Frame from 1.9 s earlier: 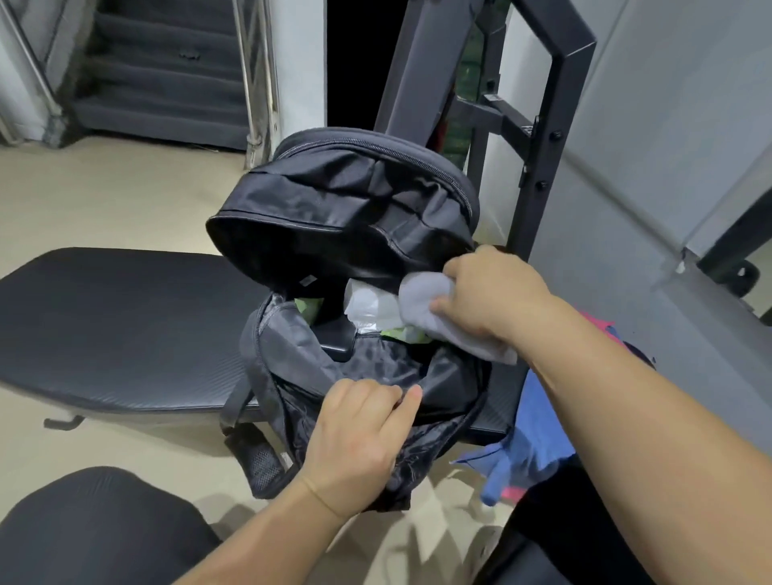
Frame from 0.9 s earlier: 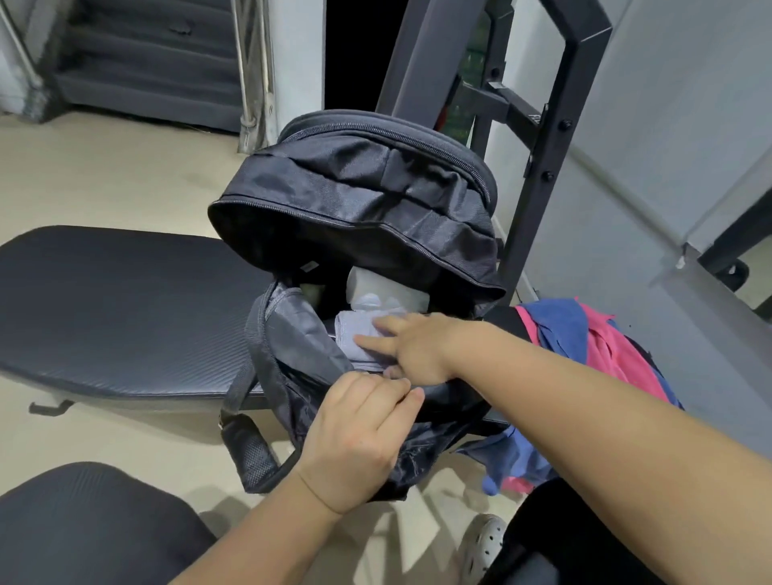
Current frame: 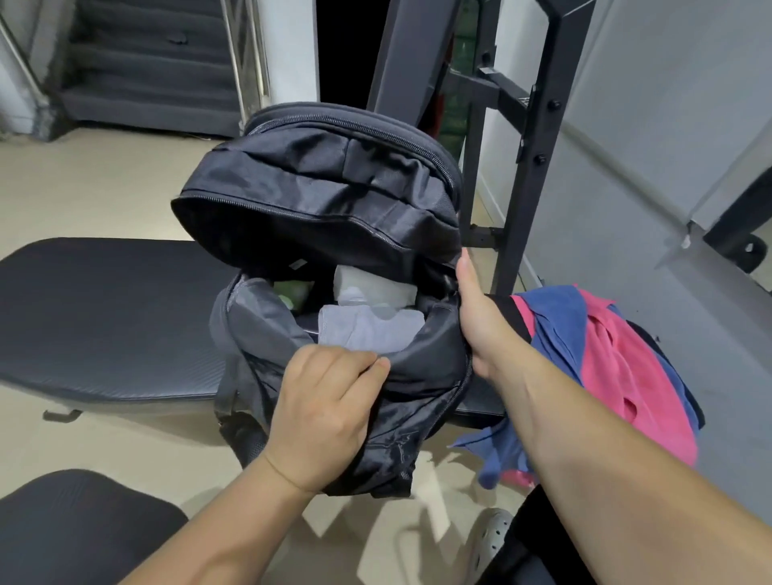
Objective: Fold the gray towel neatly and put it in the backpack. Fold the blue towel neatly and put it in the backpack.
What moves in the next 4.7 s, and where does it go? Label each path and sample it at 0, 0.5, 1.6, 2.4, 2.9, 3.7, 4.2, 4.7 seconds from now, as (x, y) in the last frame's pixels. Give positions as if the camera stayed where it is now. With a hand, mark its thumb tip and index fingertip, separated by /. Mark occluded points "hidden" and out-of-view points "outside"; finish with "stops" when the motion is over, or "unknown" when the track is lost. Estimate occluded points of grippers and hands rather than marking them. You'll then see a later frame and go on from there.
black backpack: (338, 289) (234, 264) (94, 247) stops
blue towel: (545, 362) (545, 362) (545, 362) (547, 390) (500, 379) (400, 409) (397, 435) (414, 388)
left hand: (360, 367)/(377, 353) (261, 327)/(261, 293) (220, 284)/(177, 245) (432, 376)/(415, 339) (444, 361)/(436, 342) (412, 359)/(393, 373) (331, 375)/(316, 392) (307, 334)/(298, 351)
right hand: (453, 253)/(443, 255) (299, 224)/(324, 208) (246, 219)/(259, 208) (557, 330)/(556, 337) (459, 319)/(453, 330) (406, 392)/(415, 397) (464, 432)/(462, 415) (474, 352)/(510, 368)

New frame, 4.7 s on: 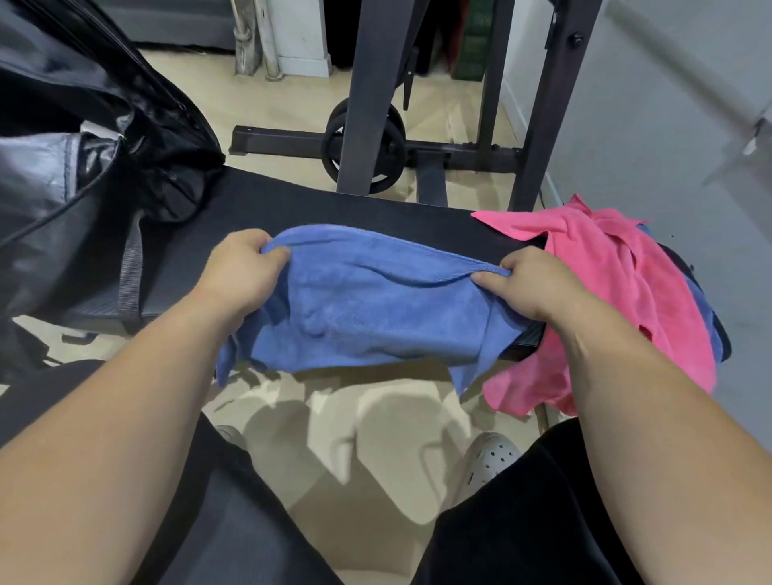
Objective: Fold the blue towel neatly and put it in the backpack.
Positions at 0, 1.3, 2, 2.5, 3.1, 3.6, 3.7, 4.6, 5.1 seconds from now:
blue towel: (380, 302) (417, 253) (394, 251) (372, 248) (350, 240) (355, 248) (350, 244) (318, 232) (249, 228)
left hand: (282, 251)/(272, 270) (366, 215)/(352, 182) (269, 273)/(234, 267) (219, 231)/(215, 235) (221, 204)/(210, 196) (227, 264)/(205, 262) (218, 243)/(211, 250) (196, 250)/(189, 254) (172, 243)/(167, 252)
right hand: (471, 274)/(510, 291) (419, 212)/(435, 199) (356, 274)/(368, 233) (290, 291)/(305, 260) (330, 256)/(323, 241) (305, 248)/(306, 248) (308, 239)/(311, 240) (296, 224)/(291, 225) (300, 197)/(300, 190)

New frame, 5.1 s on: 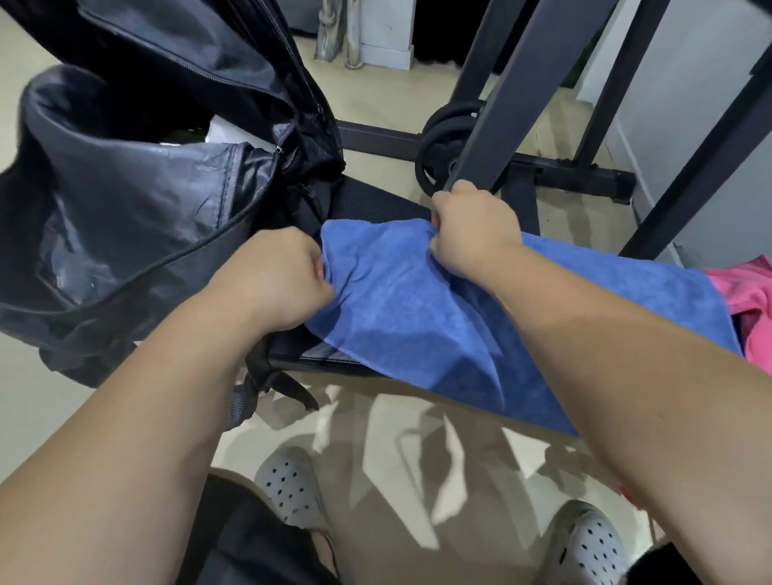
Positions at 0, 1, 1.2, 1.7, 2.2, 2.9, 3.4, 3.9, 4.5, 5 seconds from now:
blue towel: (495, 320) (464, 321) (462, 325) (484, 339) (466, 327) (437, 309) (506, 328) (572, 325) (625, 324) (571, 344)
left hand: (317, 281)/(310, 290) (303, 284)/(318, 285) (305, 266)/(306, 274) (337, 340)/(341, 349) (326, 317)/(336, 321) (289, 258)/(282, 265) (434, 328)/(433, 335) (573, 388)/(577, 392) (655, 380)/(664, 387) (562, 325)/(522, 268)
right hand: (443, 229)/(442, 221) (384, 184)/(372, 186) (381, 192)/(382, 190) (381, 235)/(415, 259) (402, 209)/(416, 219) (381, 136)/(369, 139) (478, 201)/(467, 199) (589, 262)/(585, 248) (642, 251)/(627, 230) (573, 289)/(590, 252)

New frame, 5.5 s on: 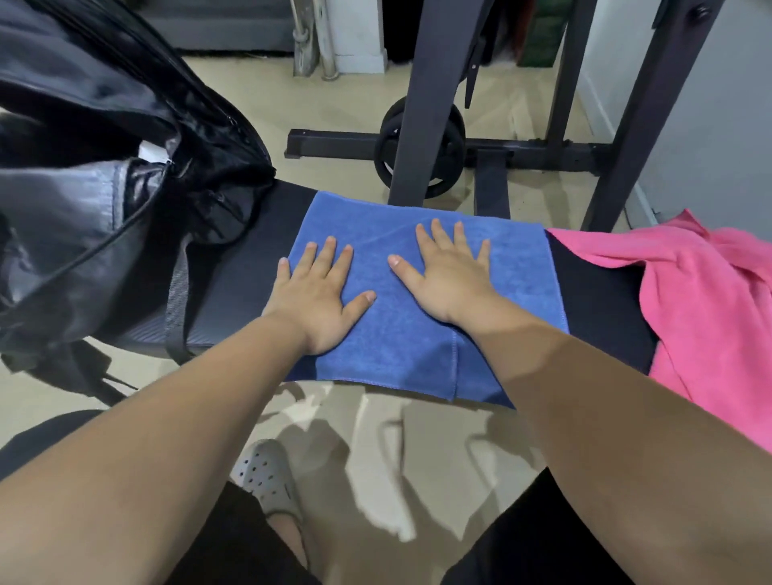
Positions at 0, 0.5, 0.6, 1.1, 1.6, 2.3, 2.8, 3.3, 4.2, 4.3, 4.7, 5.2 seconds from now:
blue towel: (410, 308) (398, 298) (398, 301) (382, 294) (380, 293) (417, 293) (426, 298) (423, 300) (425, 308) (427, 313) (439, 345) (429, 345)
left hand: (371, 291)/(348, 244) (344, 281)/(328, 247) (384, 278)/(360, 269) (407, 389)/(415, 364) (393, 364)/(385, 361) (523, 359)/(522, 357) (523, 377)/(523, 375) (519, 358)/(514, 358) (421, 296)/(393, 237) (420, 312)/(393, 247) (406, 312)/(385, 310) (365, 280)/(361, 269)
right hand: (391, 257)/(420, 225) (433, 255)/(450, 228) (429, 253)/(442, 228) (417, 255)/(432, 227) (420, 253)/(423, 224) (521, 256)/(506, 240) (531, 254)/(524, 236) (519, 263)/(528, 248) (446, 256)/(461, 229) (447, 273)/(462, 242) (484, 294)/(488, 290) (487, 308)/(500, 295)

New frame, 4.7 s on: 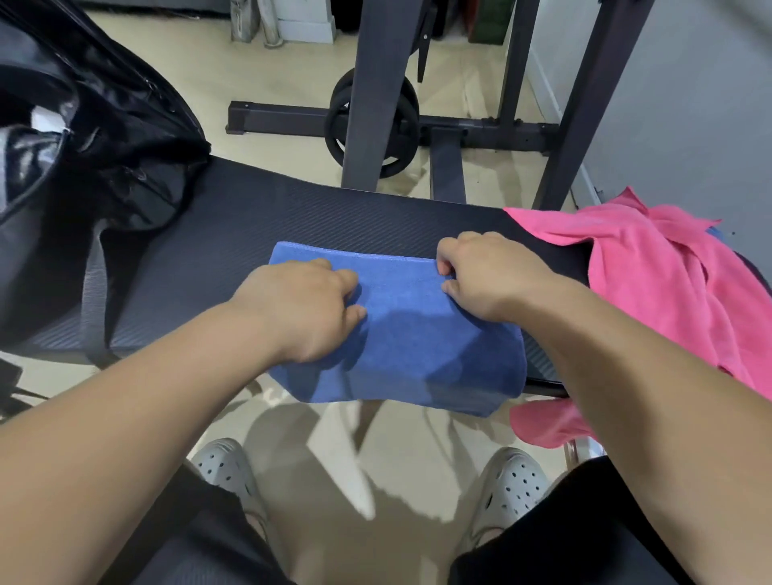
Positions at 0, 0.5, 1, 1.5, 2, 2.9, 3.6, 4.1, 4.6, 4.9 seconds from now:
blue towel: (398, 332) (389, 331) (396, 299) (400, 300) (399, 320) (396, 310) (386, 290) (390, 291) (400, 285) (484, 292)
left hand: (362, 299)/(341, 298) (317, 266)/(313, 255) (312, 182)/(326, 184) (289, 214)/(298, 210) (273, 353)/(277, 359) (362, 305)/(336, 247) (310, 240)/(274, 233) (301, 275)/(280, 263) (336, 204)/(313, 144) (479, 212)/(487, 159)
right hand: (443, 276)/(446, 272) (446, 291)/(458, 277) (470, 201)/(468, 199) (495, 213)/(495, 207) (508, 366)/(493, 356) (407, 322)/(438, 256) (372, 293)/(408, 226) (364, 300)/(398, 237) (425, 248)/(447, 206) (520, 237)/(510, 249)

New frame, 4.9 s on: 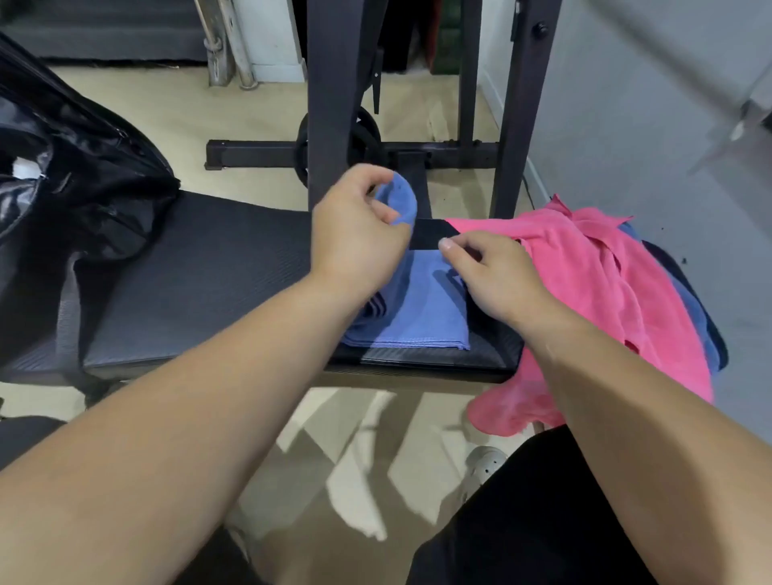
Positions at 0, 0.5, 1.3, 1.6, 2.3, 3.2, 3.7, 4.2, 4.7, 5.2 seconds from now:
blue towel: (410, 289) (407, 294) (405, 294) (364, 320) (366, 333) (367, 275) (371, 282) (369, 281) (378, 283) (363, 296)
left hand: (398, 222)/(398, 177) (376, 251)/(383, 244) (430, 322)/(400, 265) (355, 318)/(341, 283) (340, 318)/(325, 285) (327, 258)/(320, 245) (378, 326)/(353, 264) (364, 290)/(343, 244) (371, 267)/(356, 232) (358, 298)/(345, 247)
right hand: (444, 241)/(439, 253) (426, 274)/(449, 246) (410, 274)/(414, 242) (387, 336)/(428, 328) (378, 306)/(372, 249) (403, 261)/(398, 242) (399, 270)/(403, 268) (375, 260)/(387, 225) (385, 262)/(387, 231) (368, 298)/(378, 273)

